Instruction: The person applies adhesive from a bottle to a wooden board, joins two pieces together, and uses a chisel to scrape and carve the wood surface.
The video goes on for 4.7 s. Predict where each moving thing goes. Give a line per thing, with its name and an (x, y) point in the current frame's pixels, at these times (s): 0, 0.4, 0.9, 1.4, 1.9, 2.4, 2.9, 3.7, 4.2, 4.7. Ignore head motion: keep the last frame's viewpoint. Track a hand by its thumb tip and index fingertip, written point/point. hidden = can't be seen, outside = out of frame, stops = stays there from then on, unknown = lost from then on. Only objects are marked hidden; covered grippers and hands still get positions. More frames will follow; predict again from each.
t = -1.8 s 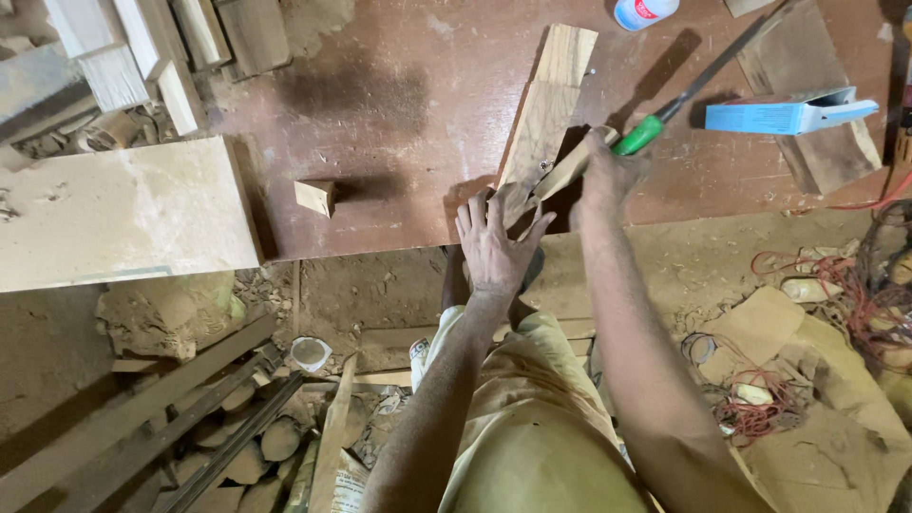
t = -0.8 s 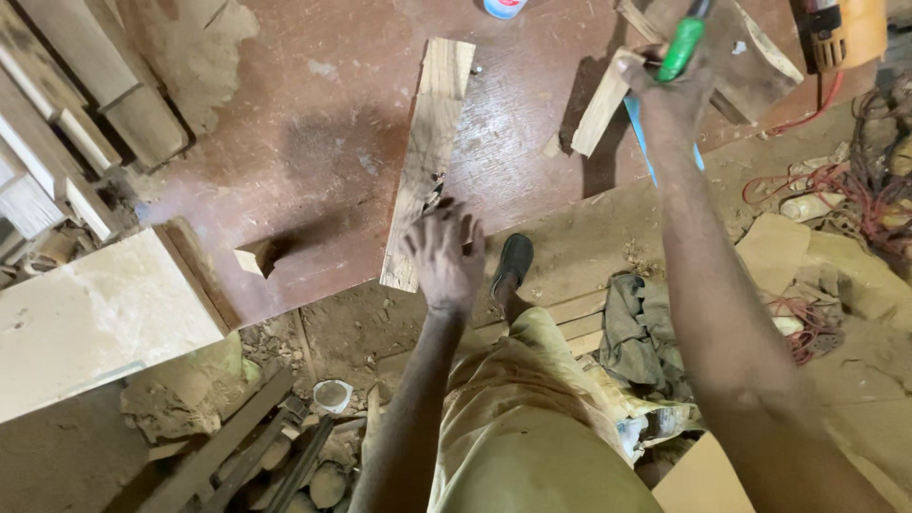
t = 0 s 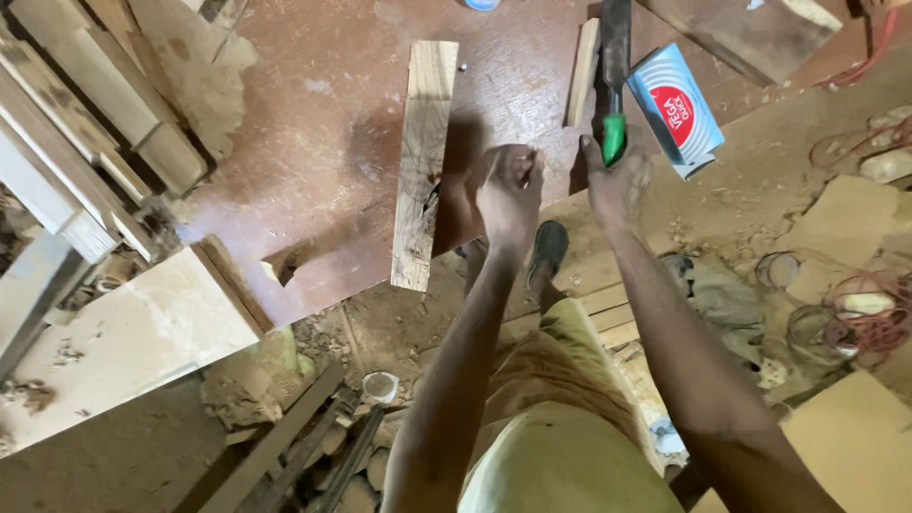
wooden board with a dark knot hole: (419, 185) (419, 185) (419, 185) (419, 185) (419, 185) (419, 185) (403, 191) (356, 222) (339, 239) (343, 231)
green-handled chisel: (614, 88) (559, 113) stops
thin wood sliver: hidden (481, 243) (484, 258) (492, 253) (446, 241) (433, 244) (438, 200) (418, 202) (420, 195) (408, 207)
left hand: (536, 162)/(527, 160) (478, 253)/(474, 244) (470, 265)/(469, 260) (479, 259)/(480, 251) (439, 254)/(439, 252) (429, 252)/(434, 247) (415, 260)/(369, 243) (415, 276)/(383, 250) (420, 278)/(390, 248) (427, 276)/(391, 246)
right hand: (587, 143)/(614, 133) (521, 208)/(520, 190) (483, 264)/(484, 247) (493, 261)/(490, 249) (491, 209)/(495, 194) (442, 248)/(443, 240) (445, 200)/(446, 192) (445, 192)/(441, 184) (456, 181)/(449, 174) (445, 188)/(437, 183)

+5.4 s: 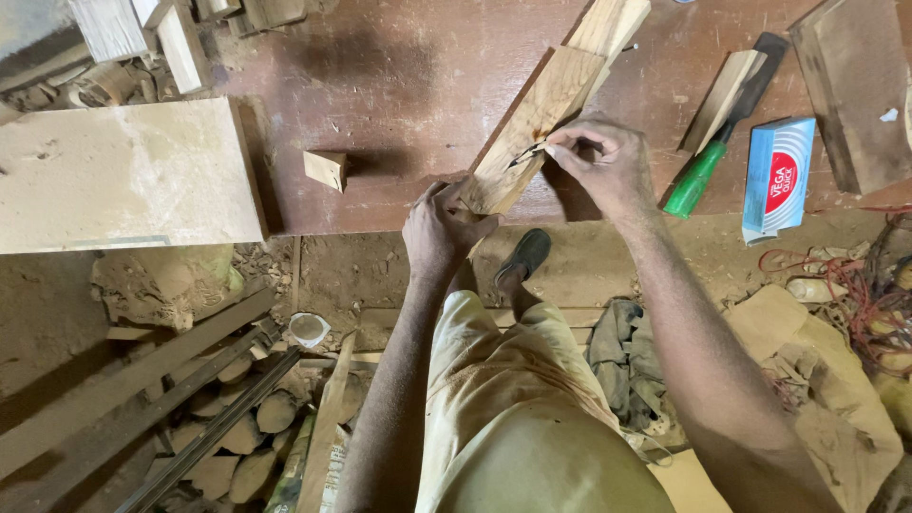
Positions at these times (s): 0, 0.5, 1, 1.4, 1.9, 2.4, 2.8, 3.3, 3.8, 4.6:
small flat wood chip: (600, 177) (600, 177) (600, 177) (598, 186) (601, 186) (592, 180) (586, 178) (579, 187) (575, 196) (571, 239)
left hand: (498, 224)/(468, 177) (500, 225)/(470, 177) (499, 225)/(469, 180) (501, 225)/(468, 177) (504, 227)/(469, 178) (504, 227)/(468, 180) (504, 228)/(469, 182) (508, 226)/(473, 182) (511, 226)/(471, 185) (564, 248)/(559, 240)
right hand: (553, 151)/(553, 143) (549, 154)/(546, 147) (592, 142)/(590, 129) (594, 187)/(608, 172) (607, 193)/(609, 175) (595, 184)/(595, 172) (592, 180)/(595, 165) (589, 190)/(587, 179) (586, 199)/(584, 189) (577, 249)/(578, 238)

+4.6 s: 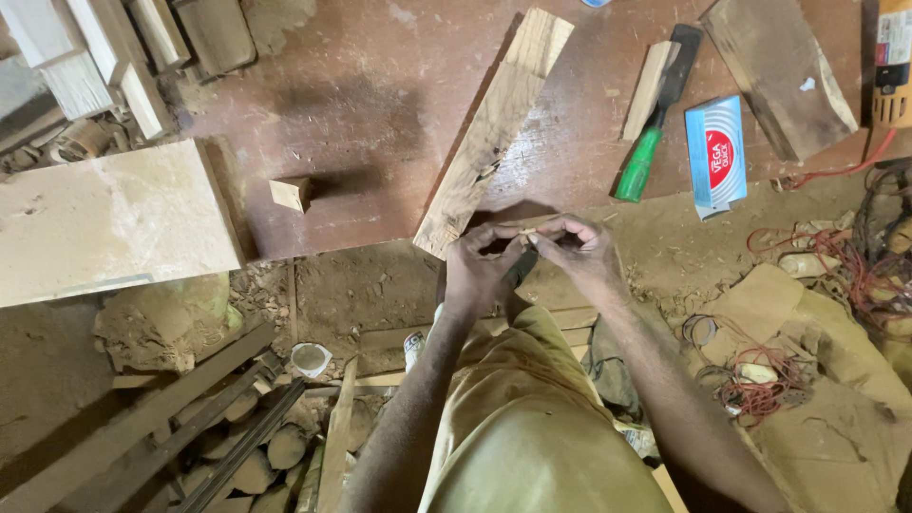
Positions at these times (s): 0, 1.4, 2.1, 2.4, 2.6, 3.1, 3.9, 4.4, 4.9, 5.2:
small flat wood chip: (529, 234) (499, 207) (497, 175) (498, 175) (496, 175) (498, 177) (498, 176) (493, 178) (495, 178) (533, 176)
left hand: (523, 243)/(518, 236) (478, 215)/(469, 208) (471, 208)/(436, 188) (472, 207)/(440, 185) (472, 206)/(441, 185) (472, 206)/(441, 186) stops
right hand: (539, 244)/(538, 233) (515, 206)/(514, 199) (506, 176)/(506, 178) (507, 175)/(506, 178) (507, 174)/(506, 176) (509, 177)/(509, 178) (509, 177)/(509, 179) (499, 179)/(502, 184) (508, 180)/(511, 178) (544, 180)/(546, 178)

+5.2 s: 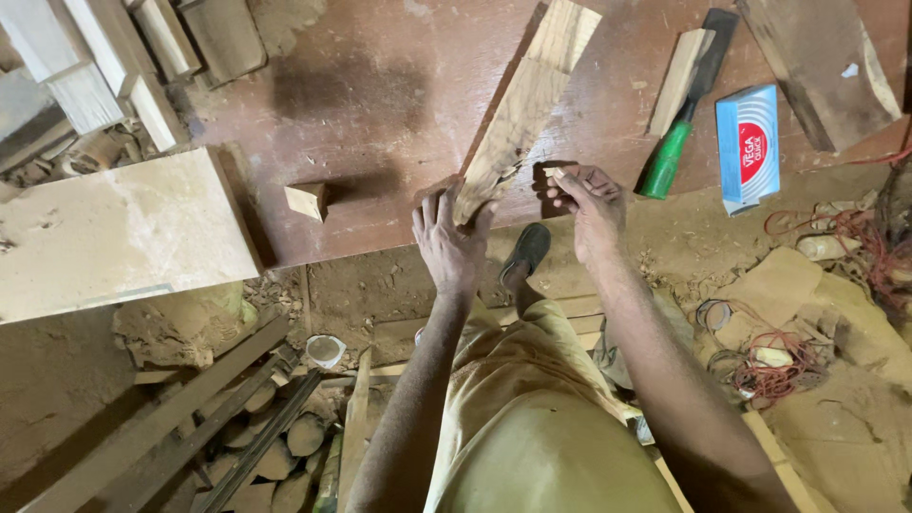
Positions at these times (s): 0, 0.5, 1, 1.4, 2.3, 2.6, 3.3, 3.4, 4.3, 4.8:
wooden board with a dark knot hole: (510, 141) (506, 135) (495, 135) (497, 134) (520, 138) (501, 149) (485, 155) stops
green-handled chisel: (687, 108) (687, 108) (687, 108) (687, 108) (687, 108) (687, 108) (742, 99) (751, 115) (710, 185) (694, 152)
small flat wood chip: (553, 172) (559, 176) (543, 150) (530, 140) (549, 162) (596, 139) (598, 132) stops
left hand: (496, 207)/(455, 181) (491, 216)/(450, 177) (477, 209)/(454, 180) (485, 211)/(449, 173) (495, 217)/(455, 178) (481, 217)/(440, 186) (546, 232)/(537, 215) (556, 238)/(548, 225) (730, 218)/(756, 175) (725, 177)/(729, 118)
right hand: (564, 175)/(566, 172) (570, 178)/(572, 164) (555, 151)/(554, 138) (545, 143)/(544, 132) (562, 167)/(560, 152) (603, 150)/(604, 139) (708, 169)/(707, 163) (738, 198)/(729, 188) (758, 206)/(767, 207) (722, 149)/(751, 165)

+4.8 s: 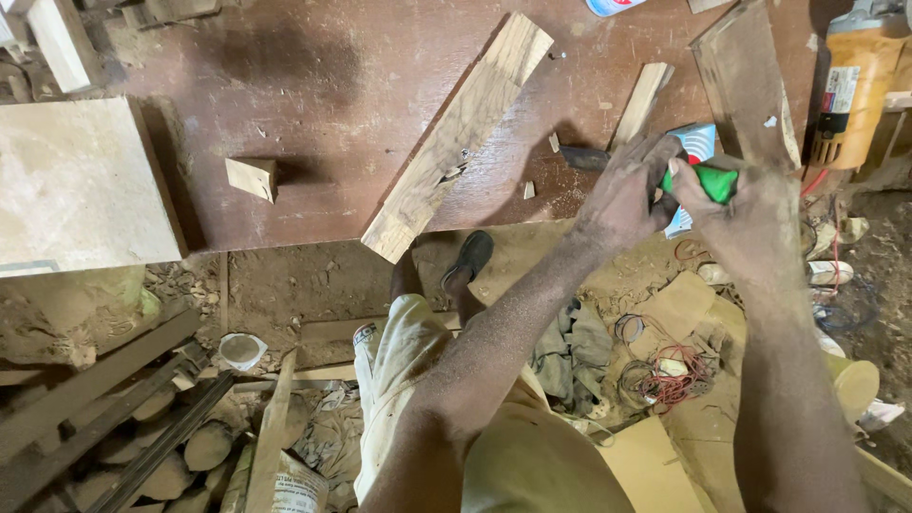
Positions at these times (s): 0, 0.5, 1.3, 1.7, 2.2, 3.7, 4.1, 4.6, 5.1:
wooden board with a dark knot hole: (445, 152) (445, 152) (445, 152) (445, 152) (445, 152) (445, 152) (453, 141) (459, 129) (461, 136)
green-handled chisel: (648, 171) (652, 158) (639, 196) (637, 220) (611, 153) (594, 142) stops
small flat wood chip: (554, 143) (554, 143) (554, 143) (567, 156) hidden (486, 199) (465, 177) stops
left hand: (671, 197)/(678, 144) (674, 172)/(674, 142) (548, 168)/(543, 154) (569, 157)/(562, 148) (527, 169)/(530, 164) (479, 206)/(474, 190) (432, 193)/(408, 185) (447, 185)/(399, 174) (440, 179)/(403, 168)
right hand: (677, 170)/(697, 187) (679, 94)/(685, 109) (671, 215)/(672, 201) (667, 256)/(673, 232) (606, 195)/(624, 170) (500, 208)/(498, 191) (476, 178)/(479, 167) (473, 172)/(475, 163) (476, 177)/(477, 172)

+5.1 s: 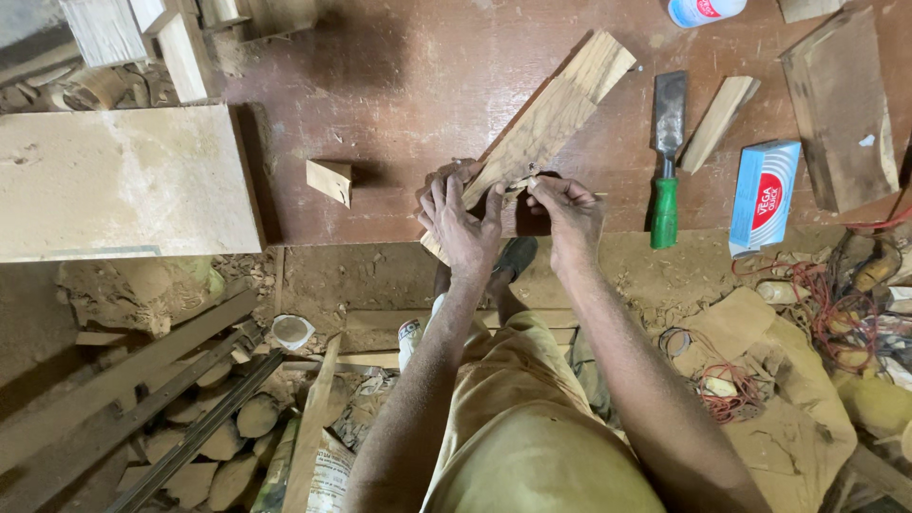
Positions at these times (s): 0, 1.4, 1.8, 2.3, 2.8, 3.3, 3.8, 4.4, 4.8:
small flat wood chip: (520, 184) (539, 192) (559, 184) (534, 184) (523, 183) (526, 182) (524, 181) (535, 182) (576, 167)
right hand: (536, 187)/(539, 182) (542, 194)/(548, 180) (561, 187)/(565, 174) (551, 191)/(553, 179) (536, 183)/(537, 176) (538, 187)/(542, 177) (537, 184)/(538, 176) (551, 186)/(552, 177) (586, 174)/(588, 169)

